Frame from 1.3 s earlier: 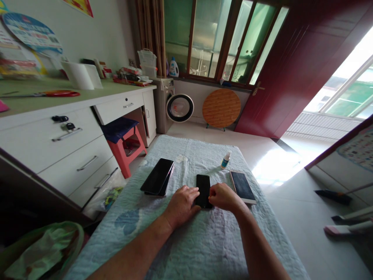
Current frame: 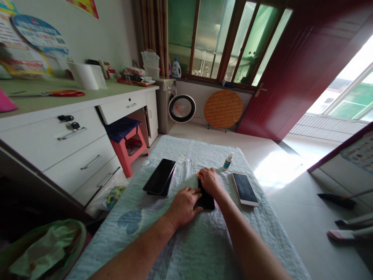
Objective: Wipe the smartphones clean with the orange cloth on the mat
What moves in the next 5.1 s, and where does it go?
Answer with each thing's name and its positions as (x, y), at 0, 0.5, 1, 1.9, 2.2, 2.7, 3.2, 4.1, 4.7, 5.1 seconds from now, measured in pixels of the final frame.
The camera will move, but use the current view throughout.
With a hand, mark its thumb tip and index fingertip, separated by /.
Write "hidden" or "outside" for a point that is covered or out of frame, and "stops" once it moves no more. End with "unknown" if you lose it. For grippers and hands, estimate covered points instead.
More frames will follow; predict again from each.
orange cloth: (199, 177) (195, 183) (198, 185) (204, 190) (203, 192) (209, 180) (210, 178) (203, 175) (204, 175) (210, 176)
left hand: (203, 209)/(204, 196) (204, 209)/(205, 196) (203, 208)/(204, 201) (201, 207)/(203, 205) (202, 207)/(204, 204) (201, 207)/(203, 202) (202, 209)/(205, 200) stops
right hand: (202, 174)/(199, 177) (198, 182)/(194, 187) (200, 191)/(195, 194) (207, 193)/(202, 193) (206, 194)/(202, 195) (211, 183)/(208, 185) (211, 181)/(209, 180) (205, 180)/(201, 177) (205, 178)/(201, 176) (210, 179)/(209, 179)

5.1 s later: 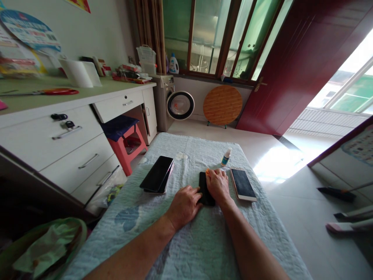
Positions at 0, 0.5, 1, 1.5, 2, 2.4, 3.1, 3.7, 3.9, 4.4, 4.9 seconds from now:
orange cloth: (208, 173) (211, 178) (208, 188) (205, 200) (201, 185) (208, 199) (211, 195) (208, 192) (203, 186) (201, 186) (203, 183)
right hand: (208, 175)/(207, 175) (211, 177)/(212, 181) (212, 186)/(212, 190) (205, 182)/(206, 187) (201, 186)/(200, 186) (206, 192)/(202, 192) (207, 182)/(208, 184) (204, 184)/(203, 183) (202, 186)/(200, 187) (202, 192)/(198, 187) (203, 186)/(200, 181)

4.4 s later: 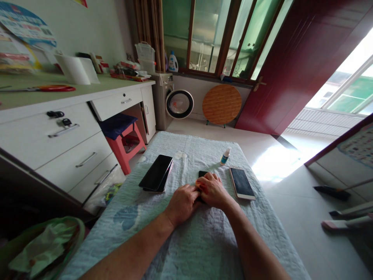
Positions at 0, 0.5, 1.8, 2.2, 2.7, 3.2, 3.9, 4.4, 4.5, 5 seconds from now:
orange cloth: (200, 185) (202, 181) hidden (207, 175) (203, 175) (201, 180) (209, 173) (200, 168) (197, 169) (205, 169)
right hand: (202, 191)/(197, 186) (202, 185)/(200, 180) (203, 182)/(197, 182) (206, 178)/(206, 175) (207, 179)/(202, 176) (203, 182)/(198, 180) (210, 173)/(207, 173) (201, 169)/(199, 170) (198, 169)/(197, 170) (206, 168)/(205, 170)

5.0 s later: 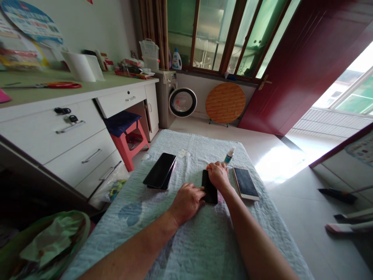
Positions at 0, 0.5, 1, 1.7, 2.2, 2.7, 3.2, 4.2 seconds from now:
orange cloth: (208, 168) (217, 174) (214, 191) (210, 173) (202, 182) (207, 190) (212, 180) (213, 181)
left hand: (205, 202)/(206, 198) (205, 202)/(205, 200) (204, 201)/(206, 197) (204, 201)/(207, 199) (205, 200)/(204, 199) (204, 198)/(205, 199) (203, 201)/(204, 197) (206, 201)/(204, 181)
right hand: (209, 167)/(208, 170) (217, 171)/(218, 176) (214, 191)/(216, 194) (212, 173)/(209, 174) (205, 183)/(201, 187) (210, 191)/(204, 193) (214, 182)/(209, 182) (216, 182)/(210, 181)

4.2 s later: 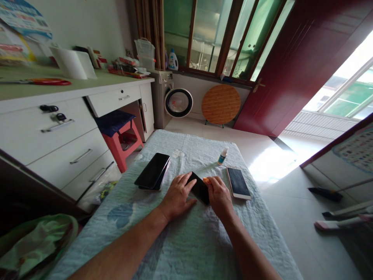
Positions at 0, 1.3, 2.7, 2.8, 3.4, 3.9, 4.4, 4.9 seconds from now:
orange cloth: (206, 181) (205, 188) (198, 197) (199, 193) (196, 194) (207, 198) (206, 183) (198, 191)
right hand: (209, 182)/(203, 181) (211, 192)/(203, 191) (202, 198)/(193, 201) (203, 194)/(195, 195) (200, 195)/(192, 197) (210, 197)/(206, 202) (210, 185)/(203, 183) (202, 193)/(195, 194)

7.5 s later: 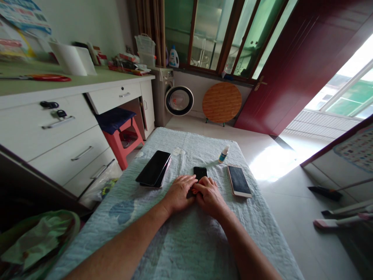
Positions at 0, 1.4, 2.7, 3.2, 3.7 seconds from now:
orange cloth: (195, 191) (197, 186) (210, 184) (215, 197) (210, 176)
left hand: (196, 197)/(199, 182) (200, 196)/(199, 172) (205, 199)/(200, 174) stops
right hand: (198, 194)/(192, 193) (198, 189)/(193, 189) (211, 178)/(207, 179) (214, 180)/(213, 186) (212, 178)/(208, 173)

